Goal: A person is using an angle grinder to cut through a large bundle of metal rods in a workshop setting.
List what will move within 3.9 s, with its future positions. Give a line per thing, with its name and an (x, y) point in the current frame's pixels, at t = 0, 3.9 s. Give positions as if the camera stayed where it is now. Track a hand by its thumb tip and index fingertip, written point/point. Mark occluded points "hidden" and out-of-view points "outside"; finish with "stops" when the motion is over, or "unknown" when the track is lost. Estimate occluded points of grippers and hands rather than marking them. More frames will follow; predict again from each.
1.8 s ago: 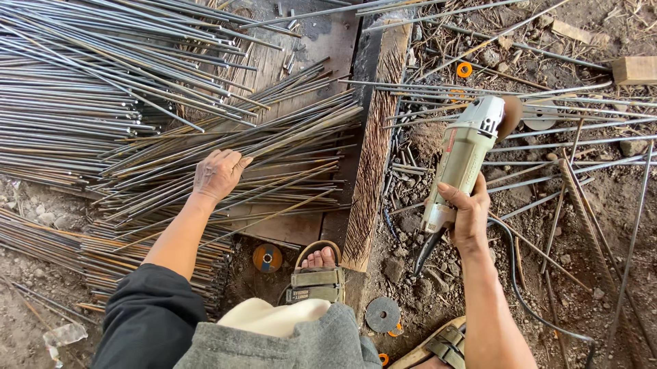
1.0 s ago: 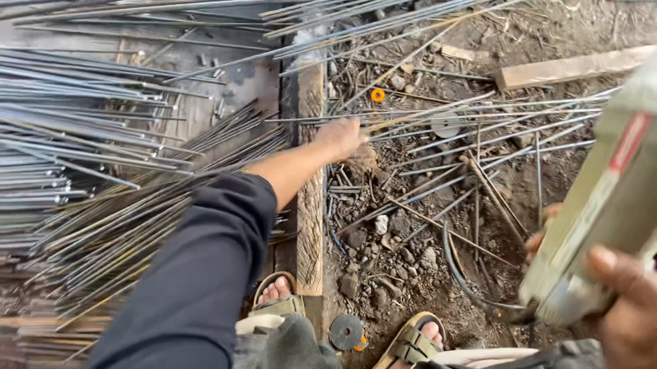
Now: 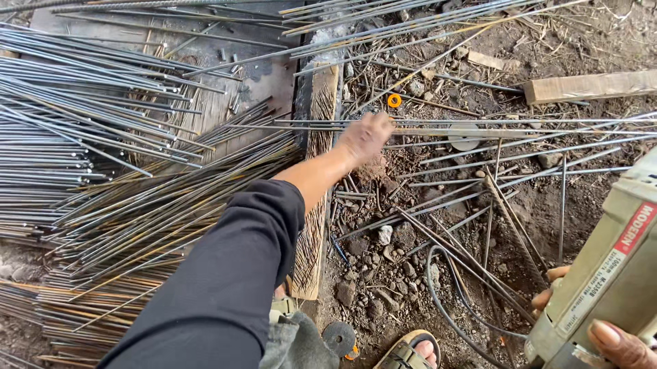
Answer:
single short metal rod: (431, 131) (323, 114)

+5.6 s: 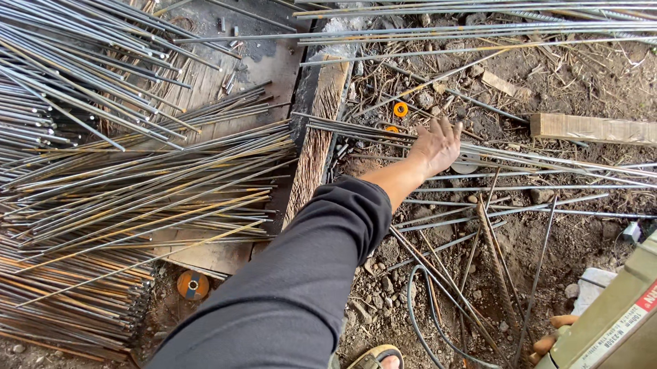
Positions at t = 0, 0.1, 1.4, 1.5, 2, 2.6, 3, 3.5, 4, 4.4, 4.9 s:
pale green angle grinder: hidden (614, 315) (640, 338) (629, 331) (557, 315) (379, 217) (290, 210) (292, 202) (290, 201) (291, 204) (291, 207)
bundle of long metal rods: (472, 154) (473, 153) (480, 175) (456, 172) (333, 161) (320, 168) (339, 167) (338, 169) (331, 168) stops
left hand: (440, 152)/(458, 135) (438, 155)/(453, 136) (441, 167)/(447, 169) (424, 168)/(440, 179) (267, 161)/(246, 161) (207, 167)/(189, 168) (188, 166)/(171, 170) (191, 169)/(173, 167) stops

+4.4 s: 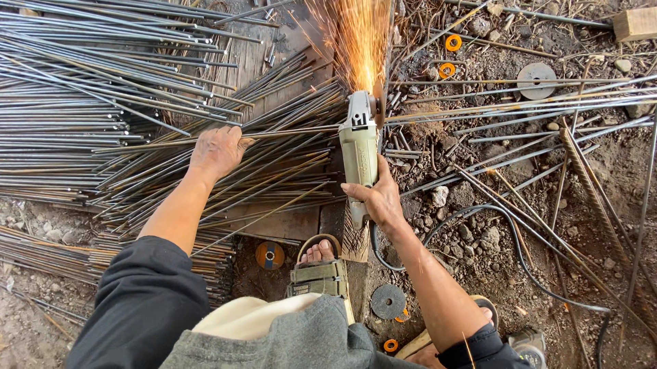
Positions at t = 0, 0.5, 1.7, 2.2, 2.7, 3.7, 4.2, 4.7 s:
bundle of long metal rods: (385, 122) (382, 122) (398, 117) (400, 120) (401, 121) (396, 117) (390, 119) (385, 119)
left hand: (254, 145)/(235, 146) (254, 146)/(236, 146) (288, 138)/(269, 137) (295, 138)/(276, 139) stops

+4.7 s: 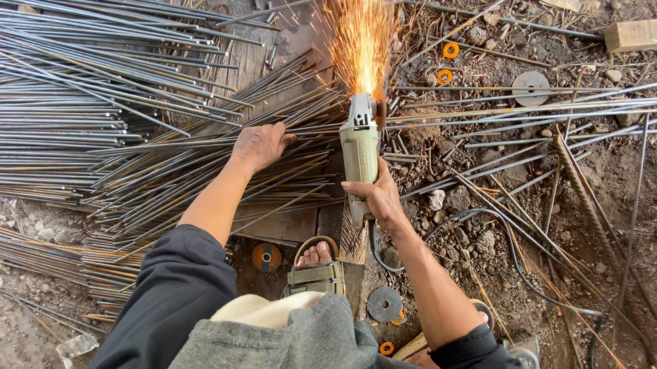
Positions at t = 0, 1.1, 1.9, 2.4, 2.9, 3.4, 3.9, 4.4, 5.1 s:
pale green angle grinder: (360, 152) (361, 155) (361, 157) (360, 158) (374, 163) (429, 144) (463, 138) (488, 130) (599, 121)
bundle of long metal rods: (388, 122) (390, 122) (393, 122) (391, 122) (513, 110) stops
single short metal rod: hidden hidden hidden hidden (281, 147) (281, 147) (279, 134) (331, 123) (424, 105)
left hand: (295, 141)/(278, 142) (295, 140)/(279, 144) (296, 141)/(279, 146) (295, 140)/(279, 147) (280, 120)/(263, 126) (272, 130)/(259, 121) (265, 141)/(259, 142) unknown
right hand: (337, 190)/(367, 161) (335, 192)/(367, 163) (335, 194)/(369, 163) (335, 196)/(368, 166) (354, 203)/(387, 170) (412, 176)/(442, 152) (432, 169)/(470, 144) (459, 172)/(490, 139) (530, 175)/(586, 138)

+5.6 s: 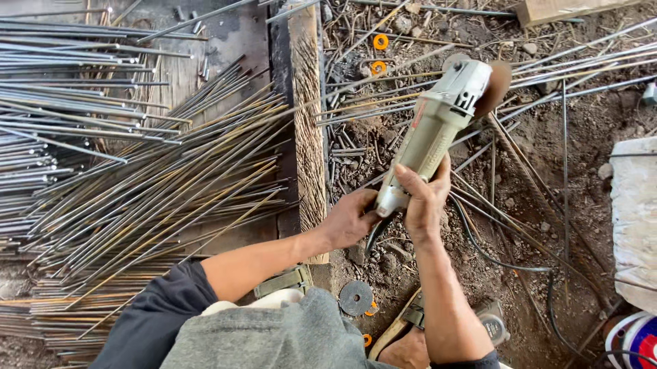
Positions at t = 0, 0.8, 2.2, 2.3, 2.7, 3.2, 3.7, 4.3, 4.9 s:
pale green angle grinder: (433, 131) (544, 152) (552, 152) (555, 162) stops
bundle of long metal rods: (503, 82) (503, 82) (503, 82) (503, 82) (458, 91) (462, 91) (377, 128) (336, 139) (342, 139)
single short metal rod: (349, 89) (338, 75) (359, 67) (412, 60) (475, 105) (467, 103) (421, 116) hidden hidden
left hand: (383, 220)/(387, 212) (273, 125)/(265, 125) (289, 134)/(283, 145) (323, 134)/(323, 149) (384, 125)/(377, 123) (373, 104)/(373, 107) (269, 163)/(257, 165) (275, 157)/(275, 157) (275, 161)/(266, 169)
right hand: (397, 169)/(438, 140) (526, 192)/(566, 166) (529, 164)/(573, 161) (478, 133)/(494, 131) (440, 113)/(440, 111) (453, 102)/(459, 99) (420, 104)/(423, 104) (319, 144)/(331, 157) (350, 148)/(352, 138)

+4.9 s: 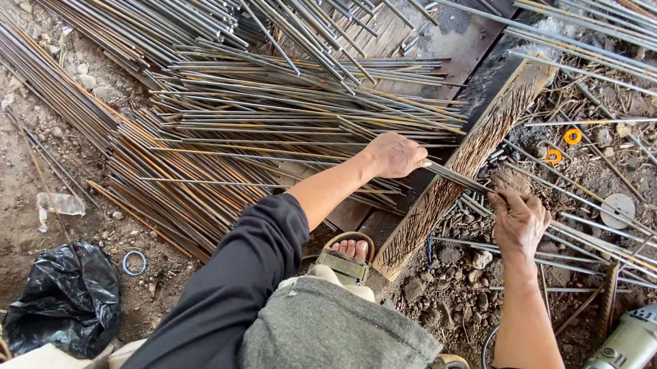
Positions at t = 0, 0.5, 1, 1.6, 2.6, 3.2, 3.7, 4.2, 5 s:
tape measure: outside outside outside outside outside outside outside (461, 267) (566, 261)
bundle of long metal rods: (488, 191) (485, 191) (483, 194) (484, 188) (457, 193) (461, 190) (431, 167) stops
left hand: (430, 168)/(410, 166) (440, 169)/(419, 169) (438, 178)/(414, 166) (414, 152)/(395, 147) (346, 137)/(328, 133) (350, 137)/(335, 127) (441, 233)/(424, 234) (428, 233)/(423, 237) (220, 89)/(216, 68)
right hand: (490, 204)/(497, 196) (502, 202)/(504, 198) (498, 201)/(499, 198) (492, 195)/(512, 182) (523, 224)/(534, 198) outside outside (446, 298)/(454, 245) (552, 285)/(550, 241)

